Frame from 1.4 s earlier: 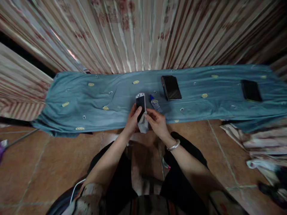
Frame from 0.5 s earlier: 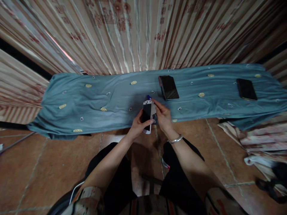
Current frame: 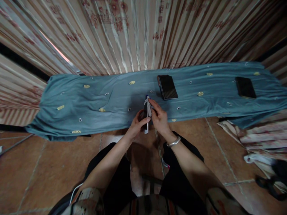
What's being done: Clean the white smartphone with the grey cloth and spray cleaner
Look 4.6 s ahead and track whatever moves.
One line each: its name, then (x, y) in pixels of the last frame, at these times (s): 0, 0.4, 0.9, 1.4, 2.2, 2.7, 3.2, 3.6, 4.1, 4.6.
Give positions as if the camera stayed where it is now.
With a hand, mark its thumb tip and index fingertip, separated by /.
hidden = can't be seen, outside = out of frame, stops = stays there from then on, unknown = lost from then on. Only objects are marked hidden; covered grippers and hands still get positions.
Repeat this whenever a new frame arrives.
white smartphone: (147, 117) (146, 115) (145, 115) (145, 116) (142, 113) (145, 116) (143, 114) (142, 113) (145, 115) (144, 115)
grey cloth: (148, 109) (149, 110) (148, 110) (149, 111) (146, 115) (149, 112) stops
left hand: (151, 117)/(148, 110) (148, 117)/(150, 110) (146, 116)/(149, 112) (145, 116)/(150, 113) (142, 113)/(147, 111) (145, 116)/(150, 114) (143, 114)/(147, 112) (142, 113)/(146, 114) (145, 115)/(150, 115) (144, 115)/(149, 113)
right hand: (151, 109)/(146, 99) (150, 109)/(145, 99) (150, 110)/(144, 100) (151, 109)/(145, 100) (148, 112)/(143, 103) (151, 111)/(145, 100) (149, 112)/(144, 102) (148, 114)/(142, 104) (150, 112)/(144, 102) (150, 111)/(145, 102)

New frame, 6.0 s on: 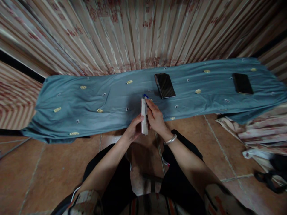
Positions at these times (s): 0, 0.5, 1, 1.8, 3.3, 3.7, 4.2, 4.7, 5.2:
white smartphone: (144, 116) (143, 116) (137, 111) (139, 113) (133, 109) (136, 111) (142, 114) (143, 115) (142, 119)
grey cloth: (146, 109) (145, 109) (141, 112) (139, 111) (139, 119) (141, 113) (145, 110) (148, 112) (146, 110)
left hand: (145, 116)/(148, 114) (145, 116)/(147, 112) (137, 109)/(141, 109) (137, 109)/(142, 111) (130, 105)/(137, 107) (136, 108)/(139, 108) (142, 113)/(143, 111) (140, 113)/(145, 113) (142, 115)/(145, 117)
right hand: (148, 109)/(143, 99) (147, 110)/(141, 102) (143, 114)/(136, 108) (143, 116)/(134, 108) (140, 119)/(134, 112) (143, 115)/(137, 108) (146, 109)/(141, 102) (148, 105)/(144, 99) (149, 107)/(141, 97)

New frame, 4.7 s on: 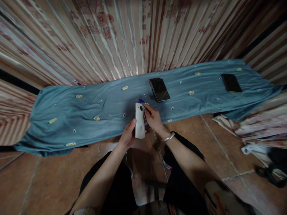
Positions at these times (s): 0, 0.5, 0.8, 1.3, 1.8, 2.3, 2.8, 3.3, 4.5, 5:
white smartphone: (140, 120) (140, 124) (138, 125) (138, 125) (136, 122) (133, 121) (132, 121) (134, 122) (133, 126) (128, 124)
grey cloth: (145, 116) (143, 114) (138, 109) (139, 107) (143, 112) (138, 113) (137, 118) (138, 121) (136, 124) (132, 130)
left hand: (137, 118)/(142, 118) (139, 120)/(143, 121) (136, 120)/(141, 121) (139, 120)/(141, 120) (136, 118)/(137, 115) (130, 118)/(128, 113) (130, 119)/(134, 117) (131, 120)/(134, 116) (134, 127)/(127, 114) (128, 124)/(122, 112)
right hand: (144, 110)/(140, 104) (145, 112)/(137, 103) (143, 116)/(134, 108) (144, 114)/(136, 104) (143, 110)/(139, 102) (136, 112)/(133, 106) (133, 117)/(129, 112) (133, 118)/(130, 115) (131, 122)/(127, 121) (130, 125)/(127, 124)

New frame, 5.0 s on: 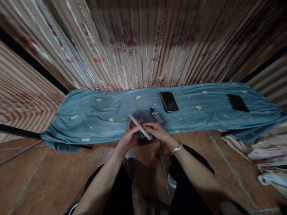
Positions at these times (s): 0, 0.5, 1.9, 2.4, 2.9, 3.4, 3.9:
white smartphone: (140, 127) (134, 123) (144, 125) (152, 131) (152, 133) (148, 136) (145, 133)
grey cloth: (143, 133) (145, 138) hidden (150, 121) (150, 119) (143, 119) (140, 120)
left hand: (142, 126)/(135, 116) (137, 123)/(128, 114) (145, 124)/(147, 125) (155, 131)/(155, 127) (155, 133)/(156, 126) (151, 136)/(152, 127) (147, 134)/(148, 125)
right hand: (142, 128)/(138, 128) (143, 131)/(139, 135) (148, 129)/(140, 120) (151, 124)/(145, 114) (151, 122)/(145, 113) (149, 120)/(142, 115) (145, 118)/(139, 115)

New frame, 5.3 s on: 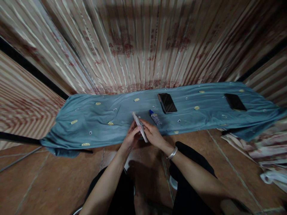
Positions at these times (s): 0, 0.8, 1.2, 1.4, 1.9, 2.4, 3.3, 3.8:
white smartphone: (140, 127) (137, 125) (133, 124) (133, 124) (134, 124) (135, 127) (131, 125) (135, 124)
grey cloth: (142, 127) (144, 135) (143, 137) (142, 140) (142, 140) (140, 137) (140, 138) (141, 136)
left hand: (142, 127)/(141, 119) (141, 126)/(138, 122) (137, 123)/(135, 123) (136, 122)/(136, 124) (138, 125)/(137, 124) (139, 125)/(138, 124) (131, 121)/(135, 124) (138, 123)/(137, 123)
right hand: (143, 127)/(136, 119) (142, 134)/(138, 127) (141, 135)/(136, 129) (141, 136)/(136, 130) (140, 136)/(136, 129) (138, 133)/(135, 127) (137, 136)/(133, 129) (142, 135)/(135, 126)

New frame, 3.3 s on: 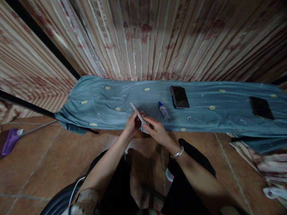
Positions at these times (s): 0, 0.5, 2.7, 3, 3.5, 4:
white smartphone: (138, 113) (142, 112) (149, 114) (147, 112) (153, 119) (154, 117)
grey cloth: (145, 127) (147, 125) (153, 115) (151, 114) (154, 106) (157, 108)
left hand: (138, 109)/(142, 113) (145, 112)/(144, 112) (149, 113)/(151, 114) (146, 111)/(148, 113) (154, 118)/(153, 117) (155, 118)/(153, 117)
right hand: (143, 125)/(139, 117) (148, 124)/(142, 115) (153, 115)/(150, 109) (153, 120)/(147, 112) (156, 116)/(151, 106) (158, 112)/(155, 102)

